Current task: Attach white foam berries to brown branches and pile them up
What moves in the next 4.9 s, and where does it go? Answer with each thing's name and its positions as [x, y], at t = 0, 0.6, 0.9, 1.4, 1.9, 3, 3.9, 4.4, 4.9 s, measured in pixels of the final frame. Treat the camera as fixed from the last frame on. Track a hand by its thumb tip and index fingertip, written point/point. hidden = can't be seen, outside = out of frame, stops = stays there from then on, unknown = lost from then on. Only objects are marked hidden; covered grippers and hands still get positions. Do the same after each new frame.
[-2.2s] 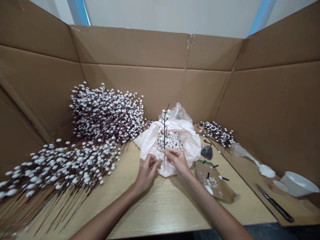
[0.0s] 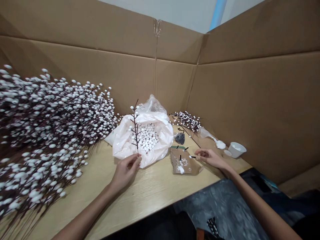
short black glue stick: [194, 157] [192, 155] [193, 156] [193, 154] [193, 156] [175, 137] [142, 138] [138, 140] [139, 140]
right hand: [195, 156]/[195, 154] [193, 156]/[194, 156] [192, 156]/[194, 157] [193, 153]/[195, 155] [193, 154]/[194, 156] [176, 139]/[175, 138] [143, 139]/[143, 141] stops

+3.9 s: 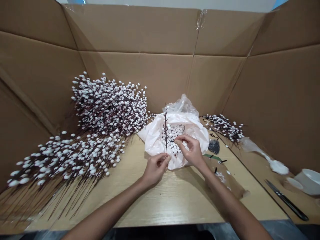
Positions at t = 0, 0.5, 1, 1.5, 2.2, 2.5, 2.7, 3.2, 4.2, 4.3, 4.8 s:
brown branch with white berries: [166, 129] [166, 129] [166, 129] [166, 128] [166, 128] [166, 127] [167, 127] [173, 129] stops
short black glue stick: [174, 140] [172, 141] [172, 142] [171, 141] [172, 140] [187, 129] [190, 126] [187, 127] [186, 129] [186, 128] [189, 127]
right hand: [176, 141]/[175, 143] [176, 141]/[174, 144] [176, 143]/[174, 144] [176, 143]/[173, 143] [177, 142]/[174, 142] [189, 132]/[189, 128] [193, 130]/[192, 127] [191, 130]/[188, 128] [191, 132]/[187, 130] [191, 133]/[187, 130] [194, 131]/[191, 129]

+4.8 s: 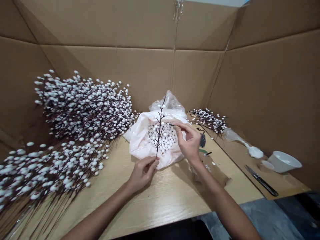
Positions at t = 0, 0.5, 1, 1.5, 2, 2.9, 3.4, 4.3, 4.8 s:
brown branch with white berries: [159, 128] [166, 131] [168, 131] [168, 131] [178, 137] [183, 140] stops
short black glue stick: [171, 124] [185, 117] [181, 119] [183, 119] [206, 112] [203, 112] [203, 113] [206, 112] [206, 112]
left hand: [158, 162]/[161, 163] [159, 163]/[162, 164] [159, 164]/[162, 165] [159, 165]/[162, 165] [159, 167]/[163, 167] [158, 169]/[164, 169] stops
right hand: [177, 128]/[173, 126] [189, 123]/[188, 120] [185, 125]/[183, 121] [186, 124]/[185, 121] [209, 115]/[209, 113] [207, 114]/[206, 113] [207, 114]/[206, 113] [210, 113]/[210, 113] [210, 113]/[209, 113]

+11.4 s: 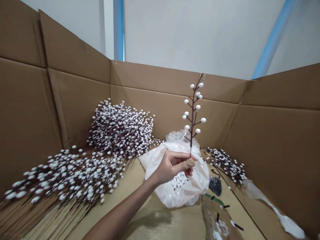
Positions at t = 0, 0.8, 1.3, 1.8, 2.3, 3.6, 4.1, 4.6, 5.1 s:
brown branch with white berries: [193, 113] [194, 113] [191, 109] [206, 107] [203, 105] [170, 107] stops
left hand: [197, 163]/[198, 163] [197, 165]/[197, 164] [199, 165]/[197, 165] [174, 167]/[174, 173] [170, 172]/[173, 174] [171, 143]/[168, 134] [174, 144]/[168, 135] stops

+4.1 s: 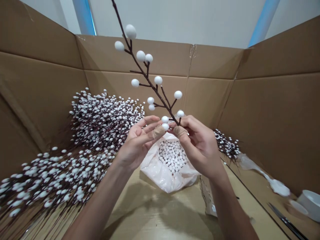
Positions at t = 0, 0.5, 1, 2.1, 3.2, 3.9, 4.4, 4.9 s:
brown branch with white berries: [151, 84] [150, 84] [150, 81] [146, 93] [135, 104] [132, 109] [139, 113] [141, 114]
left hand: [164, 130]/[157, 120] [167, 131]/[157, 121] [166, 130]/[155, 119] [167, 132]/[157, 122] [143, 117]/[138, 109] [142, 118]/[133, 107] [148, 123]/[135, 111] [149, 127]/[135, 113]
right hand: [178, 131]/[181, 139] [176, 131]/[176, 138] [176, 130]/[179, 138] [172, 133]/[169, 138] [152, 145]/[150, 151] [147, 147]/[142, 150] [165, 156]/[161, 158] unknown

